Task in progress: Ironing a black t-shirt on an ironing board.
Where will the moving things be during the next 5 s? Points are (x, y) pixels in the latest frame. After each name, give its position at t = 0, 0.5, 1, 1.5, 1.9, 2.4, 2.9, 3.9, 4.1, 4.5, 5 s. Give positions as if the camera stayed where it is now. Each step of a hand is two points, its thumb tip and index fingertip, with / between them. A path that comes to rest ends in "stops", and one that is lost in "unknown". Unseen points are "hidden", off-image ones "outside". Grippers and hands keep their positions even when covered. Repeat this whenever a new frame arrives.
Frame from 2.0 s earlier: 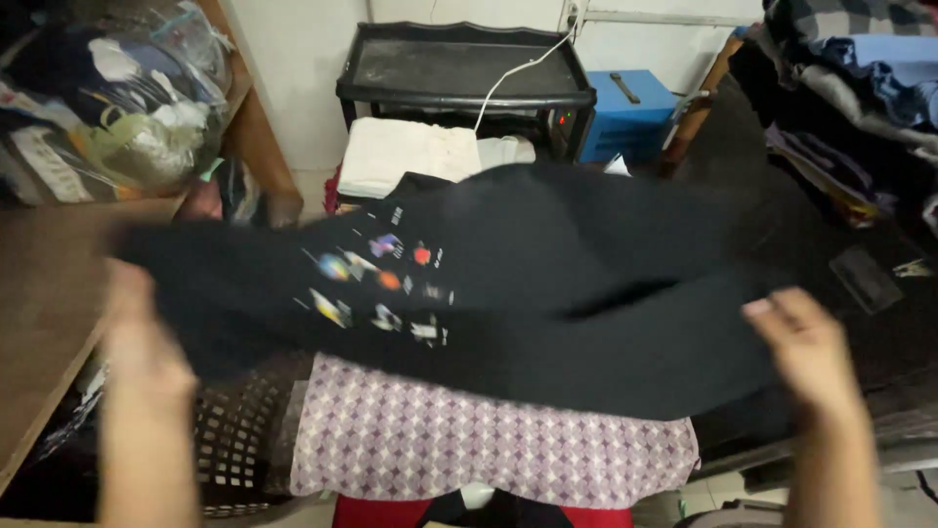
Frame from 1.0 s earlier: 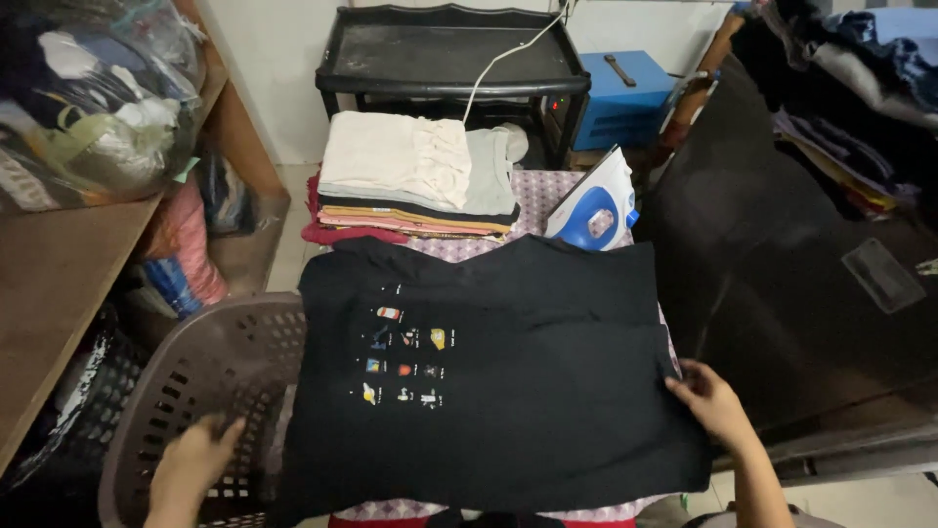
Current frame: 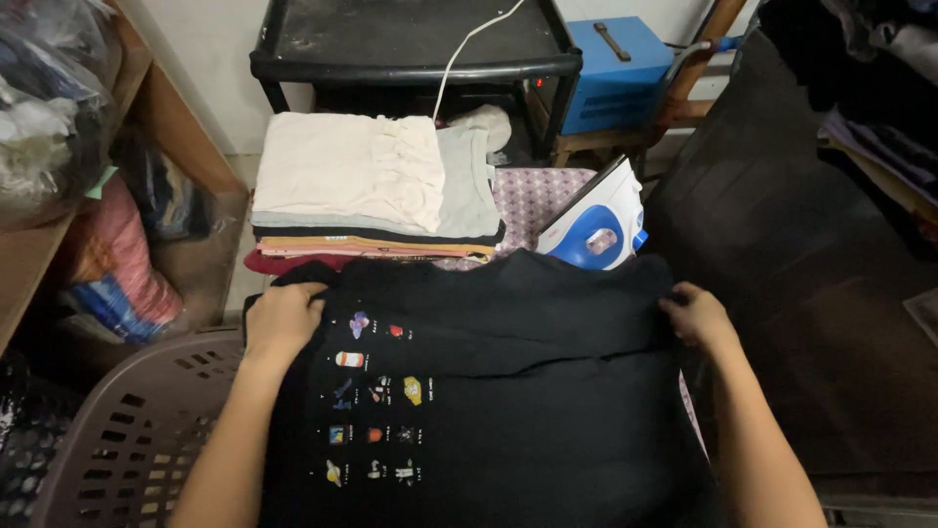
black printed t-shirt: (487, 399) (477, 386) (468, 404) stops
blue and white iron: (598, 226) (598, 226) (598, 226) (598, 226) (598, 226) (598, 226) (598, 226) (598, 226) (598, 226) (598, 226) (639, 269)
left hand: (315, 302)/(323, 289) (306, 293)/(307, 280) (452, 417)/(442, 380) (458, 434)/(447, 396) (354, 372)/(336, 345) (419, 437)/(405, 399) (463, 451)/(449, 411) (491, 413)/(492, 379) (421, 361)/(408, 330) (400, 412)/(368, 373) (533, 518)/(535, 489)
right hand: (660, 302)/(671, 290) (645, 281)/(656, 277) (516, 430)/(520, 393) (493, 436)/(491, 397) (596, 333)/(614, 313) (561, 470)/(570, 428) (502, 456)/(502, 411) (494, 449)/(500, 404) (589, 445)/(608, 408) (610, 308)/(661, 276) (674, 245)/(693, 227)

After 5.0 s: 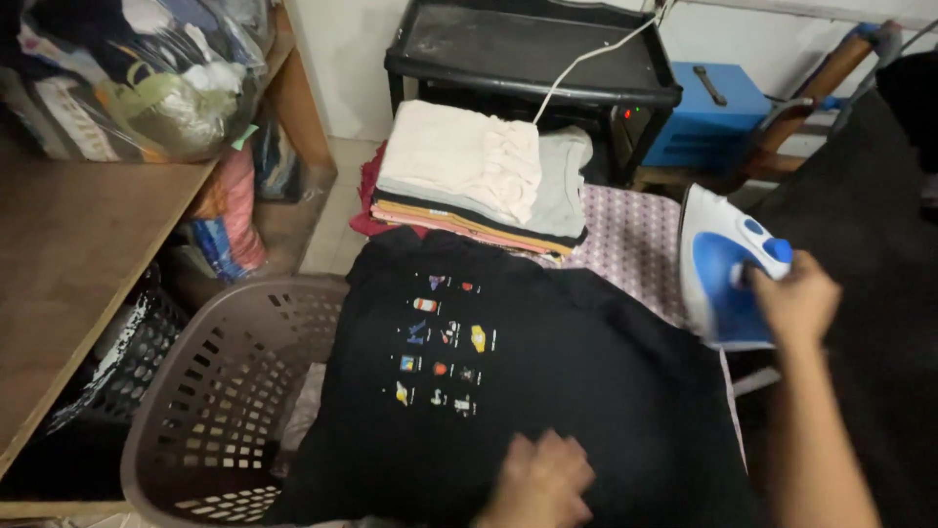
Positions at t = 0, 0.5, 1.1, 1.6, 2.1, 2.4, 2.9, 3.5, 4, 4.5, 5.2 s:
black printed t-shirt: (520, 381) (520, 381) (525, 378) (515, 383) (516, 385) (516, 386) (518, 390) (507, 391) (512, 401) (508, 399) (511, 387)
blue and white iron: (728, 271) (663, 498) (586, 478) (637, 460) (508, 385) (695, 419) (562, 398) (396, 467) (674, 447) (599, 507) (722, 470)
left hand: (576, 488)/(582, 463) (378, 385)/(357, 355) (323, 400)/(323, 421) (318, 522)/(307, 498) (286, 513)/(279, 506) (285, 506)/(270, 497) (238, 502)/(242, 501) (229, 501)/(238, 504) (223, 481)/(221, 477) (252, 525)/(220, 495) outside
right hand: (753, 271)/(776, 258) (676, 474)/(676, 446) (595, 443)/(592, 421) (652, 429)/(655, 396) (494, 354)/(521, 328) (674, 367)/(707, 365) (537, 364)/(566, 334) (383, 454)/(406, 411) (657, 398)/(689, 383) (577, 485)/(599, 438) (705, 415)/(741, 405)

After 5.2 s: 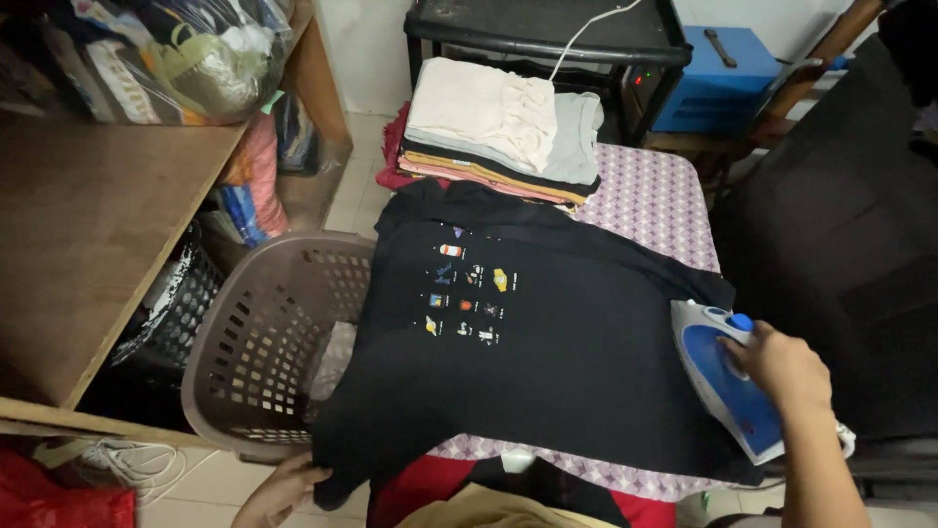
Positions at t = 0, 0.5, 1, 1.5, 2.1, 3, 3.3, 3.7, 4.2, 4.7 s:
blue and white iron: (728, 374) (485, 283) (418, 358) (397, 372) (639, 318) (714, 382) (750, 420) (754, 150) (689, 168) (684, 168)
left hand: (331, 460)/(329, 453) (353, 350)/(367, 374) (304, 345)/(306, 344) (304, 352)/(300, 348) (309, 352)/(302, 352) (319, 348)/(303, 336) (510, 332)/(508, 308) (601, 346)/(599, 308) (451, 287)/(422, 260) (522, 343)/(519, 310)
right hand: (714, 338)/(747, 332) (467, 268)/(490, 251) (405, 354)/(418, 330) (373, 368)/(391, 340) (625, 304)/(644, 282) (702, 370)/(726, 348) (748, 404)/(753, 393) (754, 166)/(780, 167) (683, 184)/(703, 181) (616, 345)/(622, 317)

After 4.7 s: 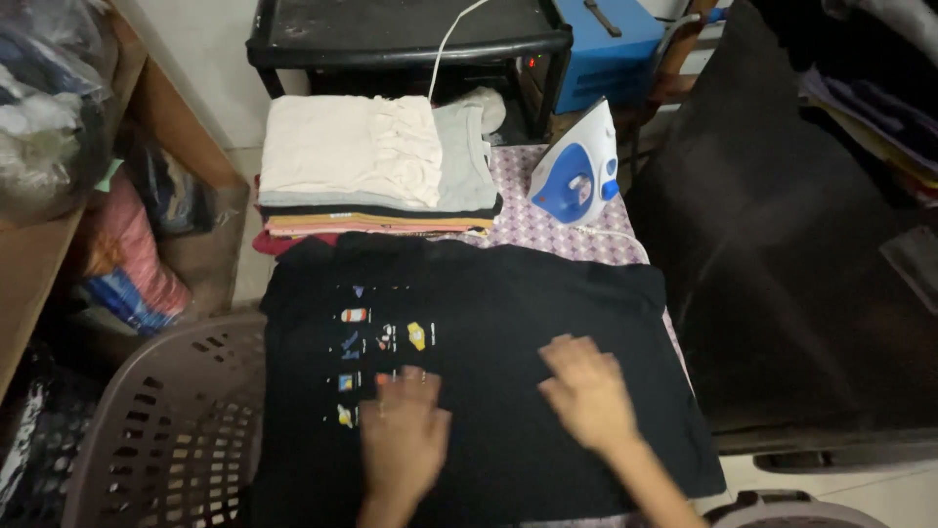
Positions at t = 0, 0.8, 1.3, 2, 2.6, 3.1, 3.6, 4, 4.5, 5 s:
black printed t-shirt: (472, 378) (472, 373) (461, 381) (443, 380) outside (504, 405) (499, 368) (503, 372) (506, 346) (515, 334)
left hand: (443, 414)/(431, 376) (238, 494)/(248, 499) (141, 485)/(134, 486) (44, 512)/(99, 465) outside (104, 184)/(139, 163) (284, 444)/(268, 430) (241, 479)/(230, 476) (237, 366)/(248, 378) (102, 378)/(100, 440)
right hand: (547, 386)/(546, 352) (654, 429)/(696, 401) (548, 508)/(555, 467) (618, 488)/(600, 429) unknown

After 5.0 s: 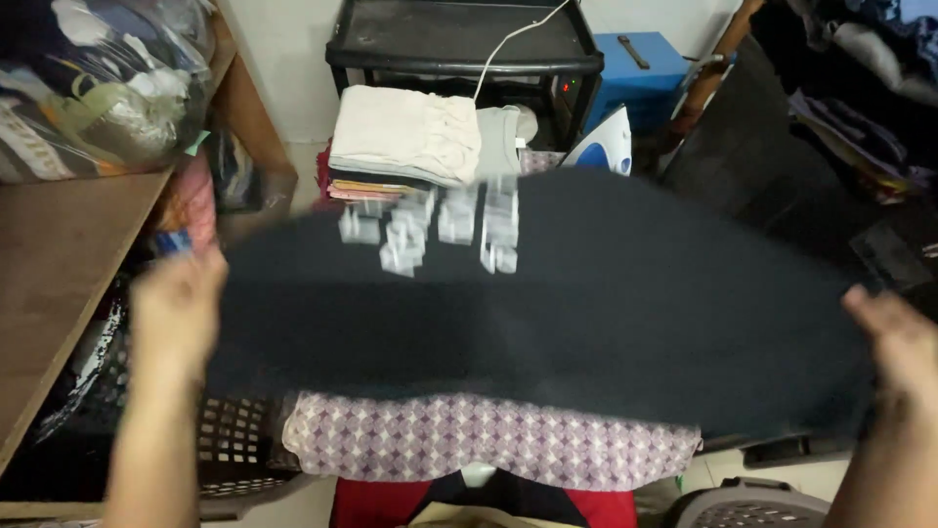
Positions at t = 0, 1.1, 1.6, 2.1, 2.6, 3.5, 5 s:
black printed t-shirt: (528, 308) (506, 393) (506, 393) (506, 393) (506, 393) (492, 374) (492, 347)
right hand: (847, 292)/(863, 320) (736, 496)/(760, 471) (493, 338)/(501, 311) (507, 334)/(514, 302) (633, 295)/(659, 283) (455, 243)/(452, 232) (618, 182)/(632, 182)

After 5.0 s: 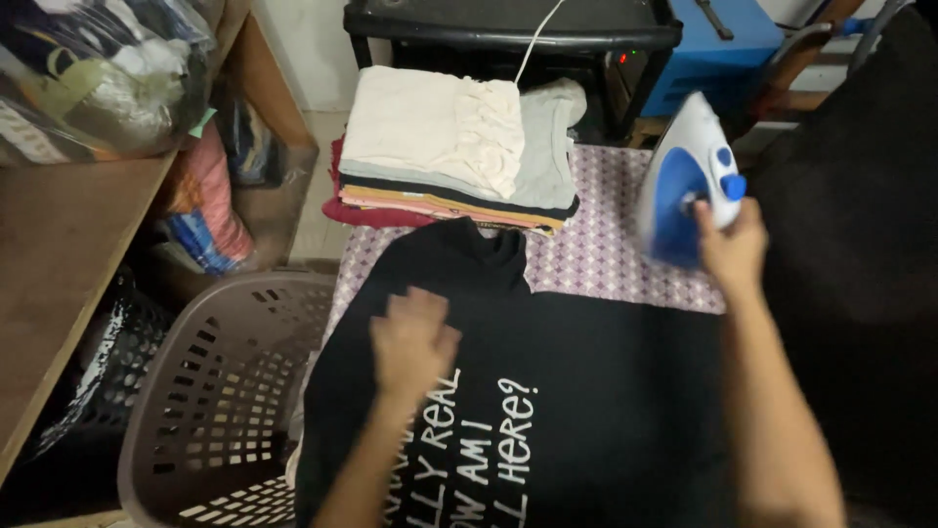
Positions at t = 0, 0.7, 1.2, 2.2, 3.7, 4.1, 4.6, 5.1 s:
blue and white iron: (687, 186) (517, 363) (657, 360) (579, 436) (699, 459) (396, 331) (456, 362) (769, 470)
left hand: (452, 337)/(443, 306) (326, 346)/(319, 345) (325, 348)/(322, 351) (321, 345)/(320, 348) (359, 403)/(353, 378) (406, 404)/(367, 379) (373, 379)/(344, 353) (348, 352)/(318, 350)
right hand: (700, 207)/(717, 208) (491, 353)/(525, 333) (638, 334)/(665, 325) (562, 417)/(588, 394) (687, 420)/(714, 436) (356, 310)/(398, 301) (427, 347)/(460, 332) (771, 422)/(791, 446)

